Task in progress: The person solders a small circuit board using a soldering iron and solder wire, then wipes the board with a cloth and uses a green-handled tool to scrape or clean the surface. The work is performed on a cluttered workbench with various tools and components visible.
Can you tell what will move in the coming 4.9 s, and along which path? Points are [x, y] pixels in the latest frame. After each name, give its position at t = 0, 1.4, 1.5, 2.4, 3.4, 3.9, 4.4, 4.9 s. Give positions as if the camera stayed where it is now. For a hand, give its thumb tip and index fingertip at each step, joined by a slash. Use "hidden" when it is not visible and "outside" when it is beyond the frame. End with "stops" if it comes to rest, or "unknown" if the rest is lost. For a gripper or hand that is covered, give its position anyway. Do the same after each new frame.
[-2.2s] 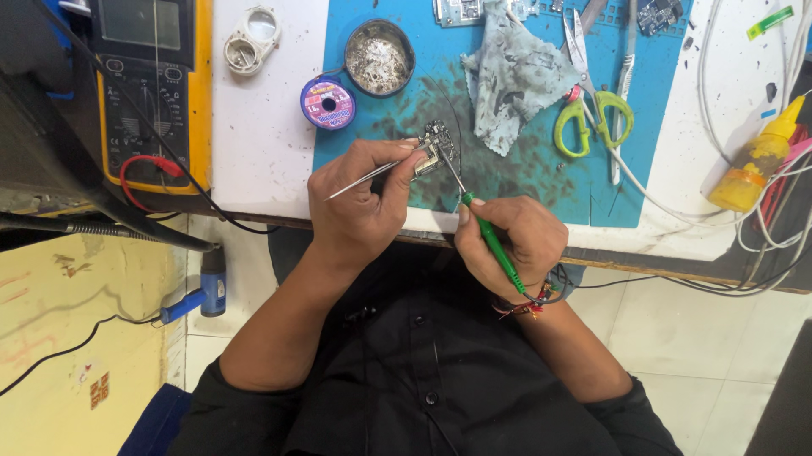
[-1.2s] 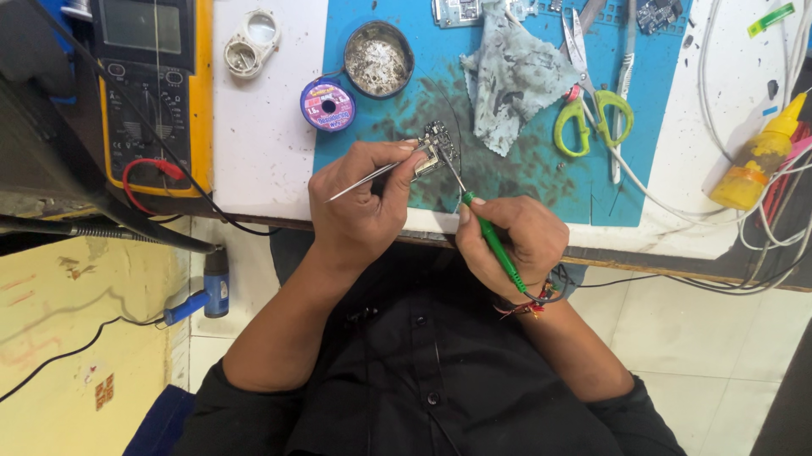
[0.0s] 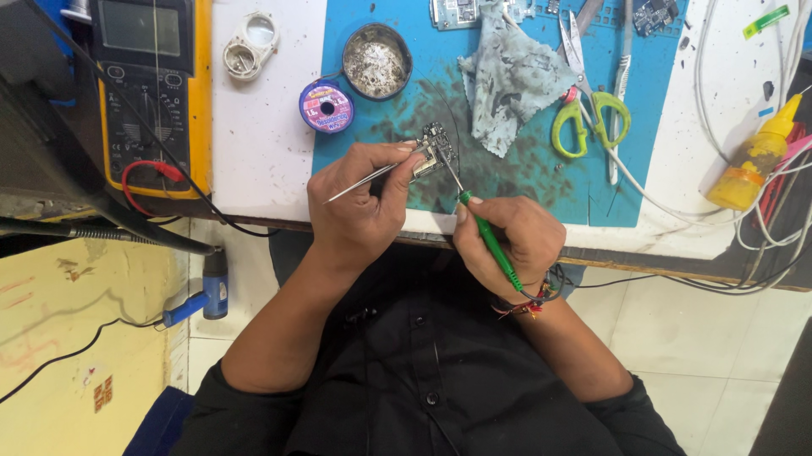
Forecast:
green-handled soldering iron: [481, 222] [479, 222] [479, 222] [478, 222] [477, 153] [512, 209] [495, 216] [492, 219]
metal tweezers: [376, 175] [375, 175] [375, 175] [376, 175] [321, 174] [373, 168] stops
small circuit board: [428, 148] [428, 148] [428, 148] [428, 148] [422, 146] [424, 131] stops
left hand: [418, 156]/[401, 153] [418, 156]/[401, 153] [418, 156]/[401, 153] [418, 157]/[401, 154] [377, 158]/[361, 132] [420, 161]/[410, 150] stops
right hand: [463, 207]/[476, 206] [462, 205]/[476, 206] [462, 205]/[477, 206] [461, 206]/[476, 205] [428, 174]/[449, 114] [498, 194]/[507, 179] [477, 201]/[492, 201] [477, 204]/[490, 202]

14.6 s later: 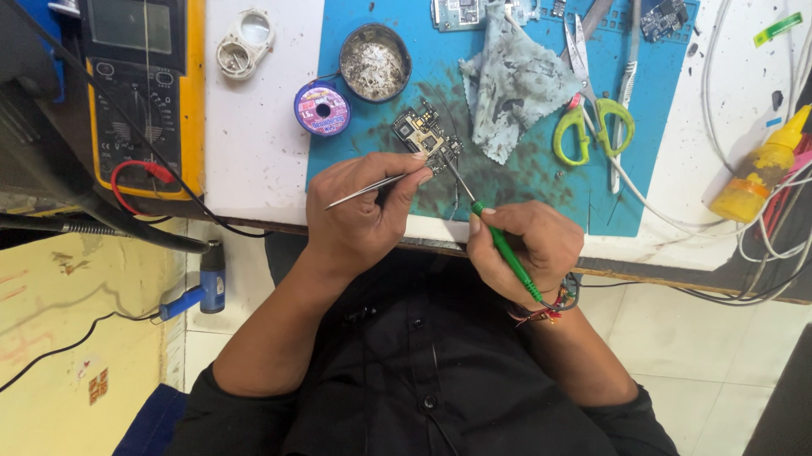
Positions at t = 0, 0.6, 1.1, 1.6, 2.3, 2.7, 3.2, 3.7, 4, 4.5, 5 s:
green-handled soldering iron: [494, 232] [494, 232] [494, 231] [497, 230] [496, 229] [494, 231] [494, 230] [492, 230] [510, 212] [466, 162] [456, 159]
metal tweezers: [379, 184] [378, 183] [378, 184] [380, 183] [380, 184] [380, 184] [380, 184] [381, 185] [354, 182] [301, 188] [308, 180]
small circuit board: [425, 138] [425, 138] [425, 138] [425, 138] [425, 138] [425, 138] [425, 138] [425, 138] [425, 138] [408, 156] [415, 144]
left hand: [429, 172]/[415, 162] [429, 172]/[415, 162] [428, 173]/[415, 163] [429, 173]/[415, 162] [427, 172]/[416, 164] [428, 172]/[416, 164] [428, 174]/[416, 163] [429, 175]/[417, 164] [405, 168]/[396, 156] [345, 170]/[332, 155] [357, 161]/[343, 145]
right hand: [479, 214]/[494, 214] [480, 214]/[494, 215] [480, 214]/[495, 216] [481, 214]/[495, 216] [478, 213]/[493, 214] [478, 213]/[493, 215] [477, 214]/[491, 214] [476, 215]/[491, 215] [478, 205]/[486, 185] [433, 173]/[435, 134] [427, 172]/[435, 124]

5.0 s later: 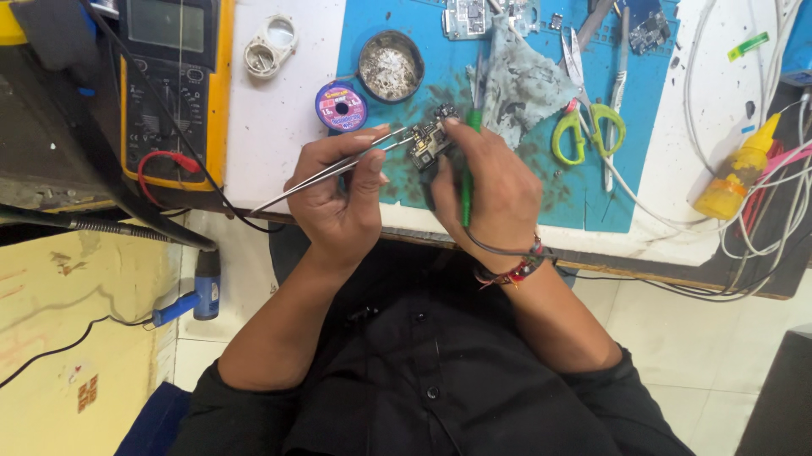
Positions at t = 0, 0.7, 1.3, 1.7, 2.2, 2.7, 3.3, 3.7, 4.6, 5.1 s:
green-handled soldering iron: [471, 152] [513, 196] [500, 189] stops
metal tweezers: [334, 170] [398, 164] stops
small circuit board: [431, 139] [448, 123] [446, 116] stops
left hand: [380, 153]/[367, 138] [439, 143]/[438, 120] stops
right hand: [442, 165]/[454, 119] [496, 185]/[510, 177] [482, 179]/[498, 172] stops

